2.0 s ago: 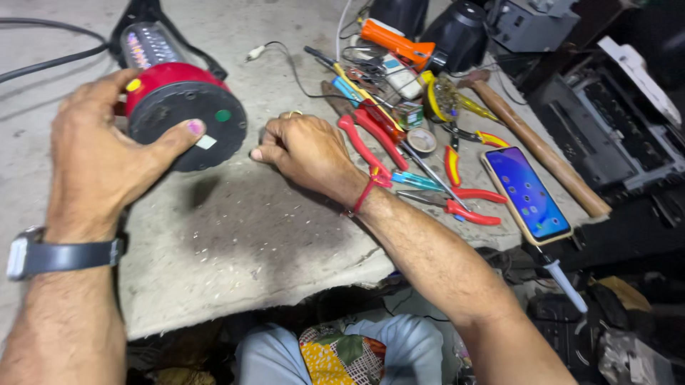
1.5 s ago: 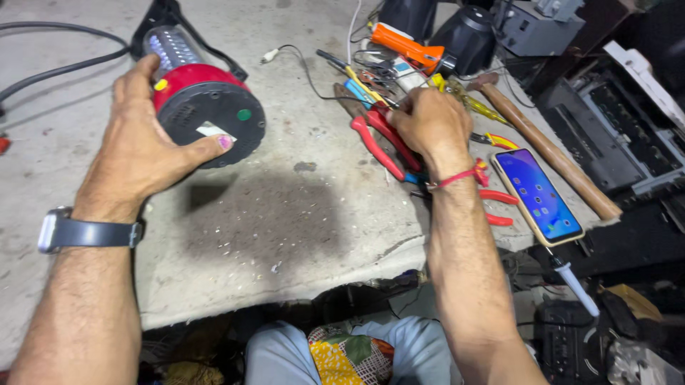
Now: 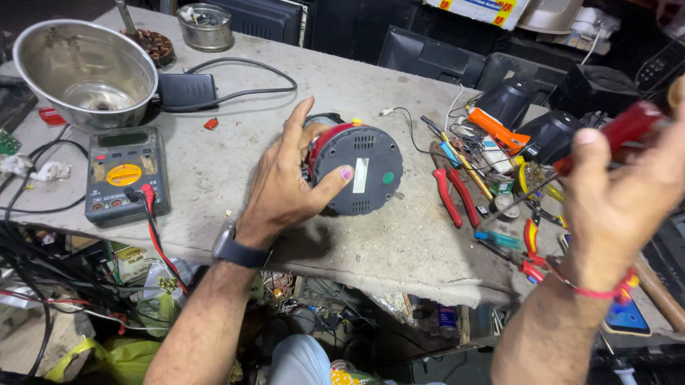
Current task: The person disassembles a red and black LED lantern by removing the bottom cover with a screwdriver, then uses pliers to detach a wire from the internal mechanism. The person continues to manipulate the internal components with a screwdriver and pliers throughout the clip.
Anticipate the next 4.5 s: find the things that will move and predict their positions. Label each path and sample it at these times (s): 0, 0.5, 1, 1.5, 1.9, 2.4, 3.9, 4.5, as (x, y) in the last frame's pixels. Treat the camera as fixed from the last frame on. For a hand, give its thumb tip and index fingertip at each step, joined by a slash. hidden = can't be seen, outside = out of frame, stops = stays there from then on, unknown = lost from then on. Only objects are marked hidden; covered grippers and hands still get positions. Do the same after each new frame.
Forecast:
red and black LED lantern: (332, 156) (324, 109) (330, 104) (344, 103) (341, 116) (338, 95) (400, 115) (415, 114)
round black lantern bottom cover: (360, 170) (337, 118) (352, 131) (362, 134) (357, 139) (347, 104) (435, 134) (451, 131)
red-handled screwdriver: (573, 160) (478, 105) (454, 188) (451, 169) (497, 151) (491, 147) (515, 167) (535, 162)
left hand: (340, 173)/(303, 99) (325, 112)/(315, 68) (340, 150)/(316, 94) (350, 154)/(324, 93) (352, 158)/(342, 92) (353, 93)/(338, 55) (431, 138)/(404, 95) (446, 135)/(418, 93)
right hand: (582, 150)/(631, 122) (504, 118)/(576, 118) (446, 212)/(488, 222) (447, 198)/(478, 201) (500, 182)/(548, 191) (484, 177)/(533, 177) (534, 185)/(522, 191) (549, 190)/(554, 153)

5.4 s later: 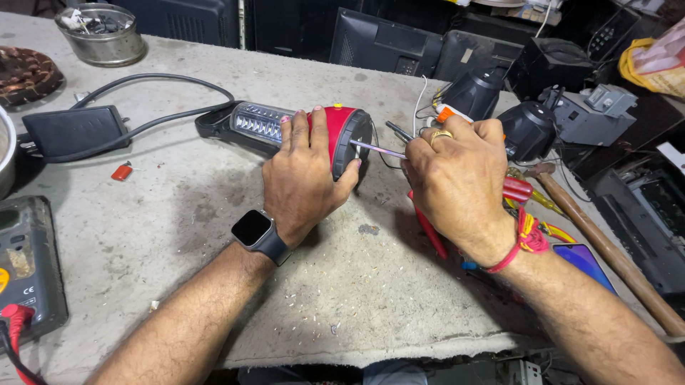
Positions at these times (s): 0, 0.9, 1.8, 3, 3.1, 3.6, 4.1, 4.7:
red and black LED lantern: (300, 133) (291, 127) (286, 131) (293, 137) (290, 134) (296, 114) stops
round black lantern bottom cover: (354, 145) (352, 139) (349, 142) (342, 151) (341, 148) (338, 92) (331, 58) (346, 59)
red-handled screwdriver: (444, 169) (444, 171) (441, 175) (443, 213) stops
left hand: (357, 165)/(314, 108) (352, 161)/(311, 107) (352, 166)/(307, 108) (313, 205)/(306, 110) (308, 194)/(309, 103) (342, 172)/(278, 49) (330, 167)/(261, 39) (323, 176)/(265, 41)
right hand: (404, 162)/(419, 162) (379, 154)/(393, 149) (372, 154)/(369, 145) (328, 199)/(354, 106) (319, 199)/(350, 102) (361, 187)/(323, 2) (359, 171)/outside (392, 172)/outside

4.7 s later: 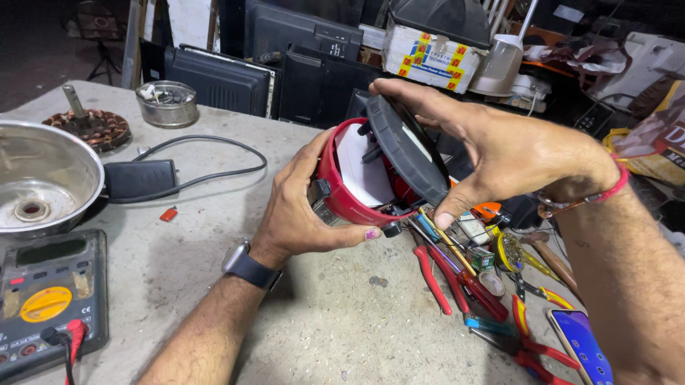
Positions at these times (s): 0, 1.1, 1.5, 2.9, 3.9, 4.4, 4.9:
red and black LED lantern: (351, 180) (349, 171) (356, 164) (338, 170) (328, 175) (335, 191) (344, 202)
round black lantern bottom cover: (408, 148) (391, 124) (413, 101) (371, 149) (364, 160) (374, 184) (377, 199)
left hand: (372, 233)/(336, 127) (372, 224)/(332, 115) (374, 222)/(329, 112) (362, 223)/(326, 111) (351, 227)/(323, 116) (352, 239)/(341, 125) (356, 247)/(348, 142)
right hand: (439, 233)/(379, 86) (427, 194)/(376, 63) (473, 166)/(393, 56) (408, 212)/(345, 98) (393, 229)/(337, 109) (381, 257)/(350, 137) (378, 265)/(355, 157)

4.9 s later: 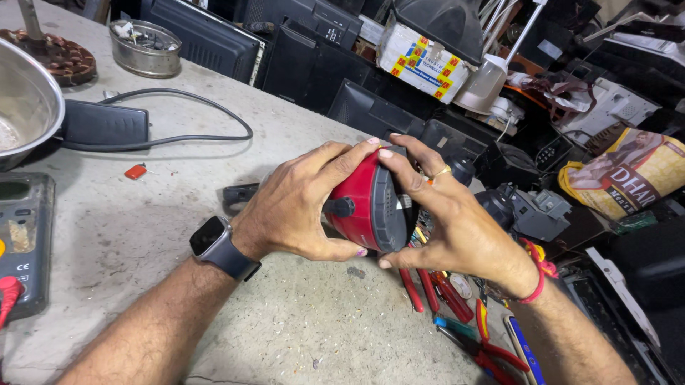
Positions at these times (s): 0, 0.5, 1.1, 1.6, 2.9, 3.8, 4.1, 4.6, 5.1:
red and black LED lantern: (355, 201) (323, 198) (327, 191) (357, 227) (351, 227) (349, 226) (345, 223) (348, 221) (363, 209)
round black lantern bottom cover: (393, 203) (341, 215) (346, 207) (381, 243) (377, 255) (372, 253) (366, 250) (362, 246) (370, 272)
left hand: (359, 251)/(372, 137) (351, 242)/(340, 156) (338, 214)/(332, 147) (379, 259)/(362, 189) (375, 255)/(354, 200) (372, 253)/(355, 200) (365, 246)/(344, 194) (361, 239)/(348, 195) (361, 285)/(364, 214)
right hand: (381, 273)/(378, 155) (343, 258)/(354, 173) (339, 254)/(385, 157) (376, 291)/(414, 202) (349, 306)/(421, 219) (338, 305)/(419, 221) (336, 311)/(417, 213) (373, 267)/(397, 200) (379, 291)/(393, 218)

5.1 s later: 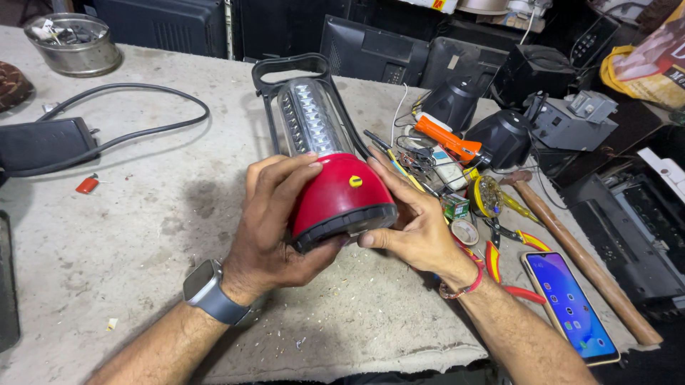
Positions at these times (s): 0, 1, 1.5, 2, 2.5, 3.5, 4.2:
red and black LED lantern: (326, 160) (230, 157) (216, 137) (217, 139) (222, 142) (225, 140) (209, 122)
round black lantern bottom cover: (347, 227) (246, 161) (230, 138) (233, 142) (239, 144) (247, 146) (233, 123)
red-handled screwdriver: (455, 242) (432, 235) (432, 219) (449, 240) (428, 249) (337, 249) (288, 217)
left hand: (339, 242)/(317, 167) (251, 159)/(203, 119) (223, 130)/(180, 88) (231, 138)/(189, 96) (238, 139)/(195, 98) (247, 142)/(205, 100) (227, 116)/(183, 81)
right hand: (362, 245)/(370, 162) (400, 194)/(400, 178) (417, 219)/(437, 210) (445, 251)/(461, 222) (449, 284)/(500, 279) (340, 282)/(375, 278) (250, 217)/(239, 204)

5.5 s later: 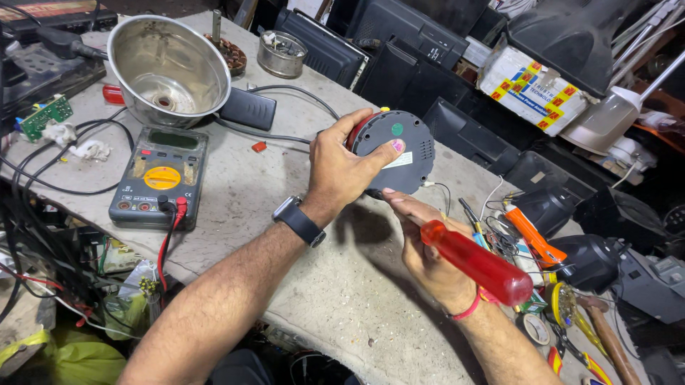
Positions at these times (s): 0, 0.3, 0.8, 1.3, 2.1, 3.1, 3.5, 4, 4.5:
red and black LED lantern: (377, 148) (376, 146) (377, 148) (378, 152) (388, 163) (385, 184) (395, 183) (410, 178) (410, 178)
round black lantern bottom cover: (394, 153) (394, 153) (394, 155) (394, 160) (400, 171) (401, 209) (415, 210) (443, 203) (443, 203)
red-handled screwdriver: (437, 234) (439, 239) (439, 236) (434, 246) (417, 264) (505, 248) (577, 237) (564, 212) (558, 218)
small silver screw: hidden hidden hidden hidden hidden hidden (441, 240) (414, 219) (409, 222)
left hand: (398, 148)/(375, 114) (400, 148)/(376, 114) (401, 149)/(378, 116) (398, 154)/(375, 120) (396, 161)/(377, 128) (397, 206)/(386, 164) (402, 211)/(419, 182) (420, 235)/(419, 226) (411, 237)/(415, 227)
right hand: (398, 218)/(397, 202) (392, 216)/(396, 200) (391, 217)/(400, 203) (383, 213)/(388, 209) (368, 228)/(394, 217) (457, 252)/(467, 256) (501, 228)/(503, 230) (484, 207)/(494, 207) (480, 213)/(489, 213)

